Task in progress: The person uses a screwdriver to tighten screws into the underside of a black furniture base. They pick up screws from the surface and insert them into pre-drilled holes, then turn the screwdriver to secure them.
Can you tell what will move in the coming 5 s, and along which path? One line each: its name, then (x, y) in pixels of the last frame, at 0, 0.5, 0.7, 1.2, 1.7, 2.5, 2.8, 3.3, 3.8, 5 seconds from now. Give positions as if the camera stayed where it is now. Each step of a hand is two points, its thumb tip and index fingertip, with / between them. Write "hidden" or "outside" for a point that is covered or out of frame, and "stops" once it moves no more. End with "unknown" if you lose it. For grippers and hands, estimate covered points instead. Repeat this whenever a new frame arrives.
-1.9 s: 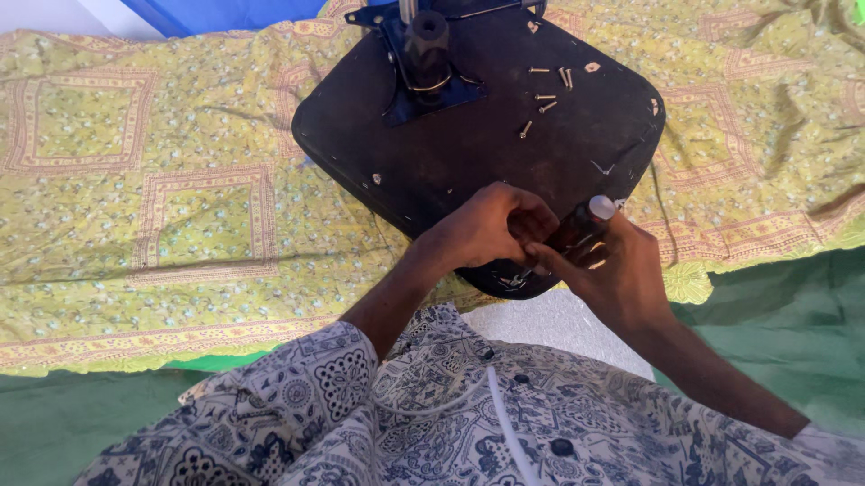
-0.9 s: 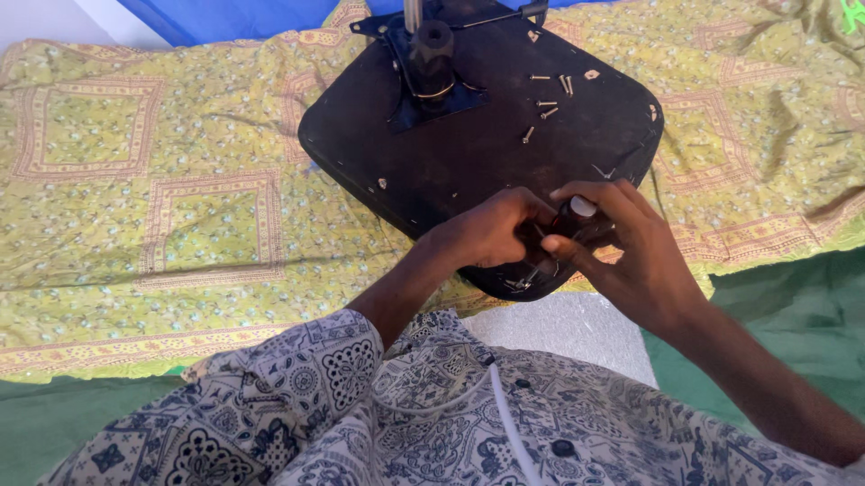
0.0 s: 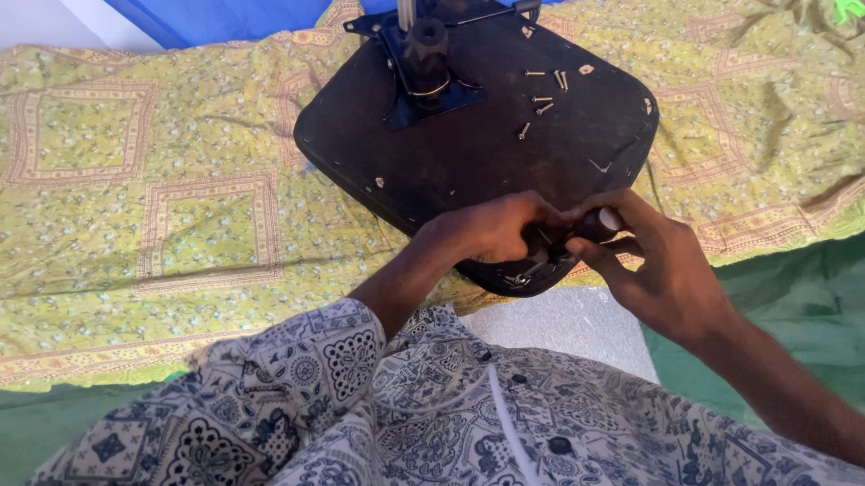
black screwdriver with silver cap: (573, 239) (575, 243) (572, 247) (571, 246) (586, 251) (569, 236) (571, 235) (566, 232) (556, 235) (560, 242)
left hand: (539, 257)/(562, 230) (531, 295)/(526, 281) (529, 284)/(527, 278) (527, 289)/(515, 275) (525, 292)/(526, 271) (541, 261)/(554, 234) (553, 259)/(569, 232) (553, 270)/(564, 232) (537, 263)/(552, 230) (552, 272)/(550, 245)
right hand: (572, 248)/(578, 210) (562, 247)/(572, 211) (564, 262)/(557, 225) (570, 258)/(564, 225) (557, 250)/(589, 231) (565, 248)/(580, 220) (555, 247)/(583, 208) (561, 248)/(570, 213) (567, 250)/(553, 205) (545, 254)/(580, 215)

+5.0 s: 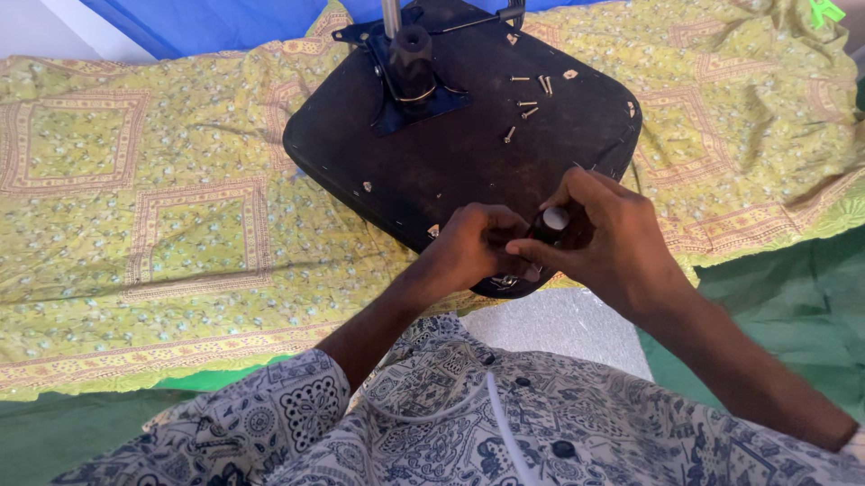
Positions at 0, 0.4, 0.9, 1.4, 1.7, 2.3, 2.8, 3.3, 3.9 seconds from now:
black screwdriver with silver cap: (539, 240) (528, 239) (538, 232) (537, 239) (536, 233) (540, 229) (542, 228) (540, 220) (534, 223)
left hand: (533, 270)/(532, 244) (515, 262)/(536, 237) (532, 257)/(551, 229) (535, 273)/(536, 230) (526, 261)/(539, 227) (530, 258)/(541, 222) (539, 270)/(530, 245) (539, 267)/(545, 226) (521, 261)/(540, 235)
right hand: (522, 252)/(556, 213) (536, 251)/(537, 212) (531, 243)/(521, 199) (531, 262)/(551, 222) (542, 253)/(523, 202) (541, 245)/(530, 201) (536, 245)/(558, 205) (543, 229)/(553, 189) (534, 236)/(543, 194)

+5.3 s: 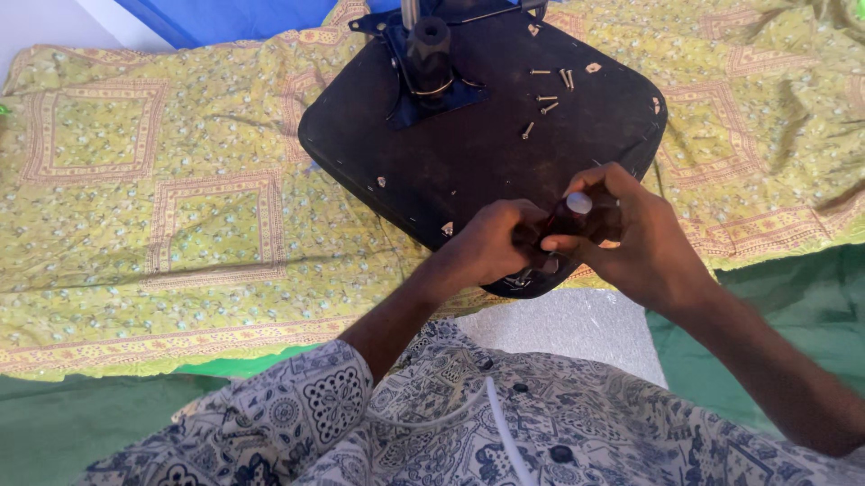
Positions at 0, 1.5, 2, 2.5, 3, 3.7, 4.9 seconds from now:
right hand: (554, 247)/(571, 199) (557, 233)/(543, 180) (554, 232)/(572, 186) (548, 234)/(570, 193) (550, 237)/(572, 197) (541, 239)/(572, 200) (545, 239)/(566, 193)

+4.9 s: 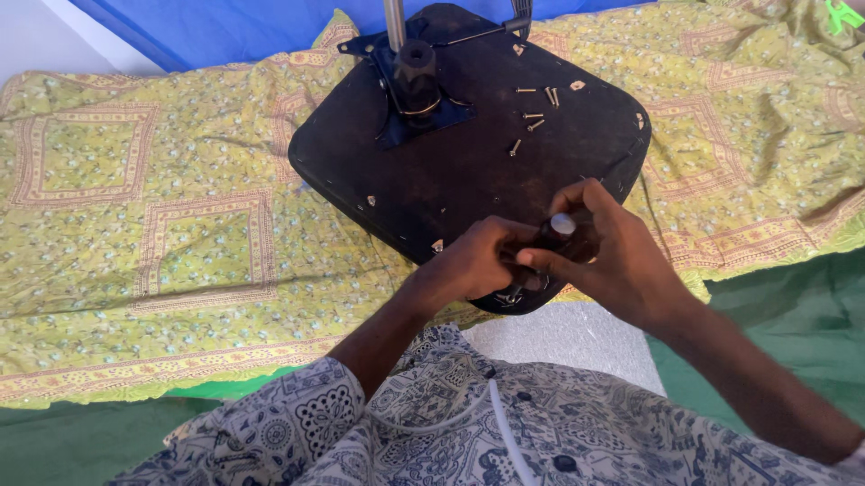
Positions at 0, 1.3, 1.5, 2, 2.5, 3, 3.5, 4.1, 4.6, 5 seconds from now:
left hand: (543, 282)/(553, 257) (536, 287)/(544, 260) (542, 287)/(548, 253) (542, 290)/(552, 254) (531, 278)/(548, 253) (535, 291)/(550, 259) (532, 267)/(548, 246) (532, 274)/(548, 244) (540, 281)/(552, 250) (541, 291)/(547, 259)
right hand: (532, 260)/(552, 213) (549, 264)/(542, 228) (542, 256)/(574, 220) (551, 268)/(549, 235) (548, 269)/(532, 245) (537, 269)/(517, 229) (536, 252)/(541, 215) (538, 254)/(524, 203) (531, 255)/(546, 216) (539, 251)/(561, 217)

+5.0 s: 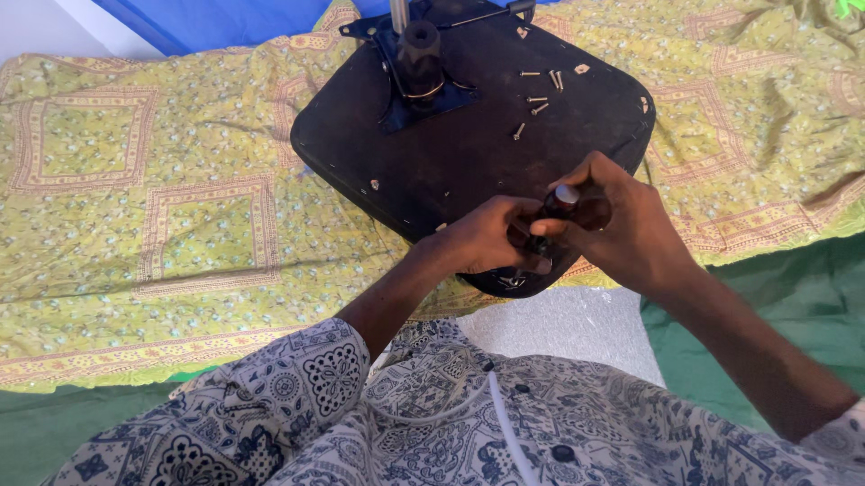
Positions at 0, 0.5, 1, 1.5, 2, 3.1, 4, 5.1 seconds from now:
left hand: (544, 270)/(551, 239) (527, 257)/(542, 233) (535, 256)/(541, 229) (545, 264)/(542, 238) (540, 268)/(547, 241) (538, 261)/(547, 240) (540, 261)/(551, 230) (545, 268)/(563, 220)
right hand: (544, 228)/(565, 194) (545, 236)/(526, 195) (541, 233)/(533, 196) (531, 231)/(551, 193) (535, 234)/(539, 208) (535, 224)/(550, 192) (530, 238)/(532, 196) (547, 249)/(554, 204)

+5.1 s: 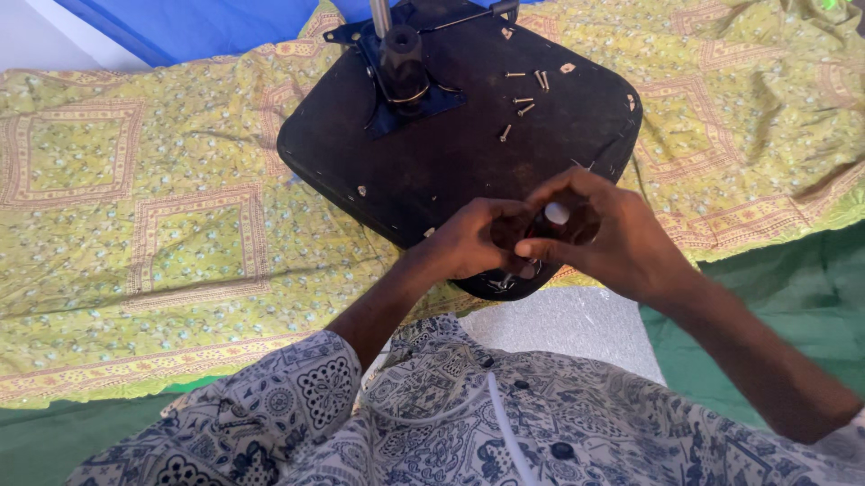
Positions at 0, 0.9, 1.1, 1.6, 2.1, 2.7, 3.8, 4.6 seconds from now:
left hand: (531, 273)/(548, 224) (529, 269)/(542, 204) (529, 266)/(532, 185) (529, 273)/(538, 221) (527, 269)/(536, 218) (530, 270)/(545, 227) (528, 270)/(544, 223) (528, 264)/(521, 236)
right hand: (529, 254)/(536, 209) (535, 234)/(527, 202) (520, 238)/(546, 201) (517, 240)/(526, 204) (526, 234)/(523, 204) (530, 236)/(534, 203) (528, 240)/(528, 206) (519, 232)/(549, 200)

